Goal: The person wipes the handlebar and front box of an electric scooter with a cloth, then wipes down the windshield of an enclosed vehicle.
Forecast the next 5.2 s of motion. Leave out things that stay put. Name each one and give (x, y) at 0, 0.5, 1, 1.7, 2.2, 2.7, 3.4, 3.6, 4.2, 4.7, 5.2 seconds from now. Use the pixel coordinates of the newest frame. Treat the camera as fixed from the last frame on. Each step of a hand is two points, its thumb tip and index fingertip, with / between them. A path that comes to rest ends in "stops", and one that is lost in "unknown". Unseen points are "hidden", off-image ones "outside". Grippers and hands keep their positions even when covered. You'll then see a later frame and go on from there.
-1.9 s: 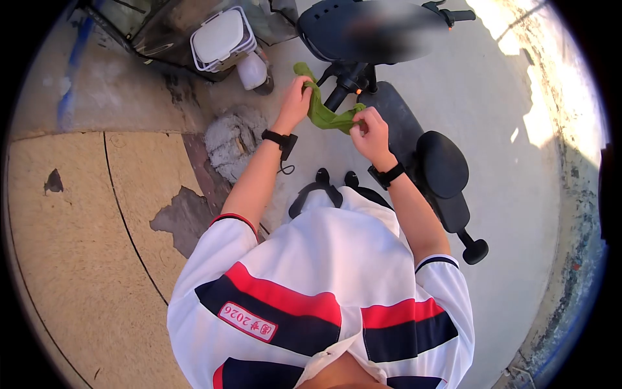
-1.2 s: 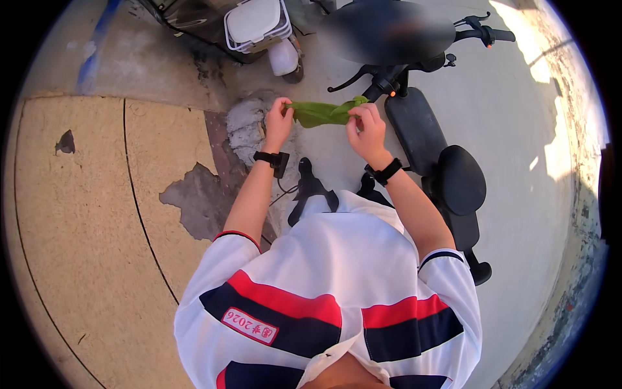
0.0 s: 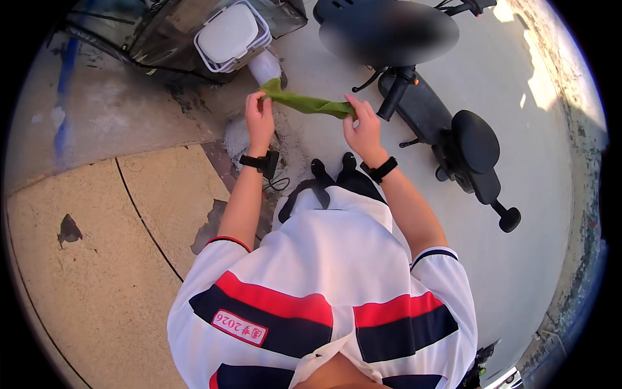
green cloth: (307, 103) (254, 97) (232, 67) (233, 53) (239, 45) (234, 52) (232, 51) (226, 51) (236, 41) (227, 42) (228, 40)
left hand: (267, 98)/(266, 94) (214, 110)/(213, 108) (205, 83)/(205, 84) (213, 74)/(213, 74) (228, 66)/(228, 67) (225, 71)/(224, 72) (217, 73)/(218, 76) (210, 76)/(212, 78) (219, 63)/(220, 63) (211, 65)/(207, 62) (226, 52)/(211, 48)
right hand: (348, 115)/(346, 99) (285, 83)/(284, 75) (260, 47)/(258, 42) (252, 36)/(254, 32) (247, 36)/(246, 32) (241, 52)/(234, 44) (243, 36)/(242, 31) (227, 52)/(220, 45) (242, 42)/(245, 27) (225, 52)/(220, 43) (239, 34)/(243, 18)

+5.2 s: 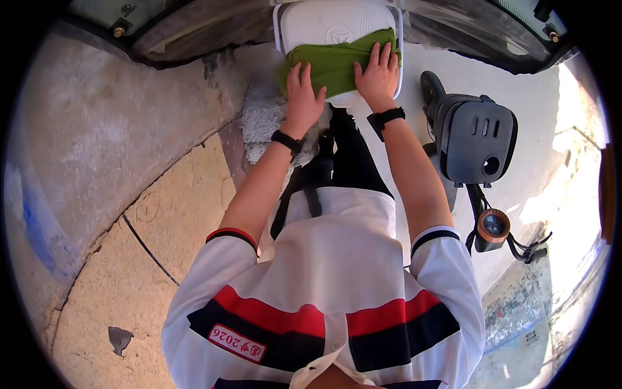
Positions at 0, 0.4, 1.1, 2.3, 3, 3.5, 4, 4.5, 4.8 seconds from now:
green cloth: (336, 66) (339, 61) (326, 49) (342, 53) (318, 44) (340, 51) (328, 53) (319, 49) (317, 53)
left hand: (324, 90)/(303, 62) (337, 78)/(311, 52) (329, 84)/(315, 57) (342, 109)/(338, 85) (334, 103)/(337, 85) (332, 101)/(336, 84) (330, 106)/(332, 88) stops
right hand: (356, 63)/(378, 44) (355, 63)/(377, 38) (330, 40)/(340, 11) (333, 31)/(334, 4) (301, 36)/(300, 12) (345, 25)/(368, 5) (314, 19)/outside (294, 28)/(285, 13) (300, 56)/(286, 51)

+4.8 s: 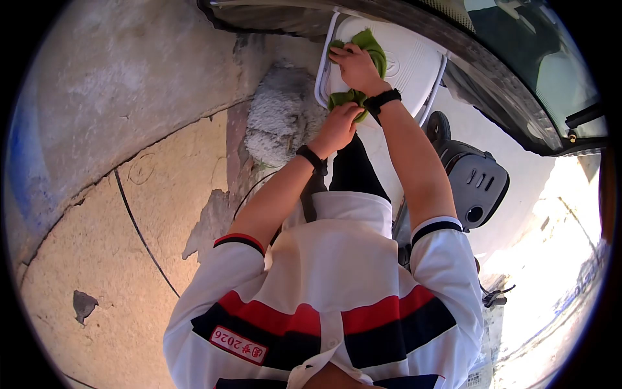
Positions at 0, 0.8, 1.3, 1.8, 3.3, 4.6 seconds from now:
green cloth: (362, 70) (381, 80) (362, 73) (376, 89) (384, 109) (390, 87)
left hand: (355, 124)/(362, 109) (358, 121)/(364, 110) (354, 122)/(361, 111) (348, 114)/(352, 103) (369, 103)/(371, 79) (371, 107)/(376, 83)
right hand: (343, 66)/(331, 56) (399, 65)/(419, 51) (346, 74)/(338, 55) (384, 79)/(404, 62) (426, 106)/(427, 99) (418, 101)/(437, 93)

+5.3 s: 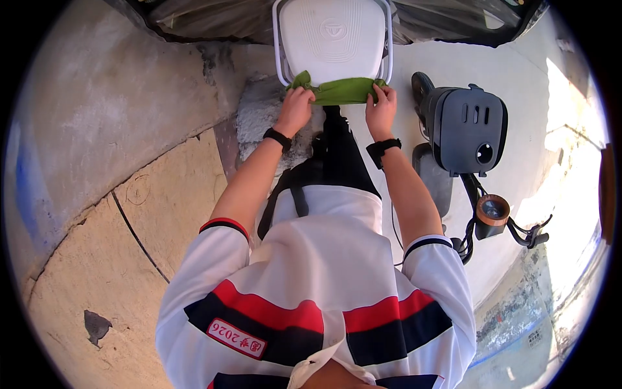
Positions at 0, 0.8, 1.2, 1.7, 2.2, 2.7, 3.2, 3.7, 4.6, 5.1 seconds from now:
green cloth: (340, 91) (313, 64) (311, 54) (307, 42) (299, 75) (326, 88) (324, 88) (317, 88) (332, 93) (321, 95)
left hand: (307, 103)/(312, 99) (289, 72)/(276, 61) (289, 42)/(278, 28) (294, 37)/(279, 21) (297, 95)/(293, 78) (308, 103)/(307, 87) (293, 86)/(291, 82) (291, 94)/(289, 92) (315, 94)/(314, 91) (306, 96)/(306, 91)
right hand: (371, 95)/(375, 84) (334, 65)/(347, 46) (330, 50)/(341, 29) (319, 47)/(322, 25) (312, 84)/(304, 66) (351, 92)/(345, 77) (345, 98)/(353, 77) (337, 92)/(332, 85) (361, 92)/(362, 88) (350, 94)/(352, 92)

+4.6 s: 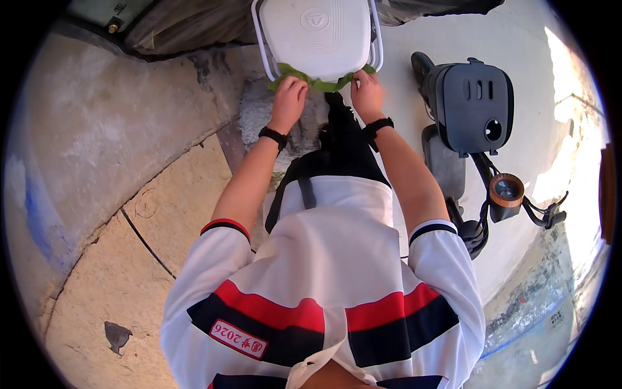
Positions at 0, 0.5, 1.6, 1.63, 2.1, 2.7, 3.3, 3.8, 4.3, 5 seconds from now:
green cloth: (324, 85) (312, 88) (330, 86) (328, 87) (309, 91) (310, 83) (308, 74) (322, 54) (314, 60) (289, 40)
left hand: (306, 88)/(304, 85) (298, 91)/(297, 86) (307, 98)/(314, 85) (304, 97)/(311, 84) (287, 90)/(288, 84) (278, 103)/(269, 100) (267, 82)/(264, 80) (310, 68)/(295, 45) (298, 82)/(294, 64) (230, 75)/(222, 74)
right hand: (354, 79)/(355, 75) (341, 83)/(342, 81) (354, 87)/(357, 84) (352, 89)/(354, 85) (336, 102)/(333, 91) (343, 76)/(346, 66) (339, 79)/(335, 62) (349, 52)/(355, 27) (332, 62)/(327, 44) (378, 2)/outside

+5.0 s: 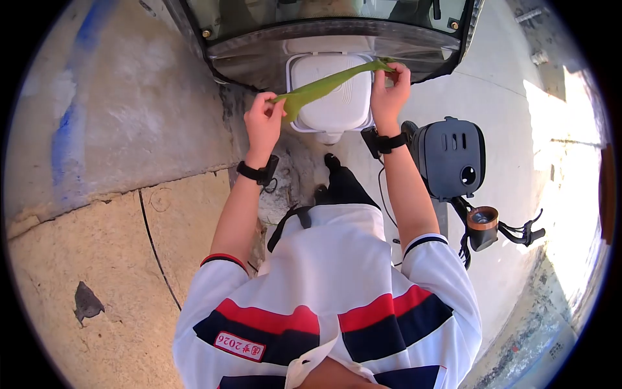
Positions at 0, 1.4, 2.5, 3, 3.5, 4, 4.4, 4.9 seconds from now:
green cloth: (326, 86) (385, 35) (273, 47) (308, 40) (314, 46) (262, 47) (269, 38) (321, 25)
left hand: (282, 100)/(276, 98) (343, 58)/(332, 31) (246, 69)/(222, 49) (287, 57)/(261, 32) (254, 49)/(250, 42) (204, 66)/(199, 68) (209, 49)/(203, 44) (270, 41)/(259, 28)
right hand: (379, 69)/(387, 65) (416, 52)/(443, 37) (309, 60)/(298, 27) (351, 51)/(353, 22) (376, 36)/(378, 34) (322, 23)/(324, 16) (326, 33)/(329, 16) (381, 27)/(395, 14)

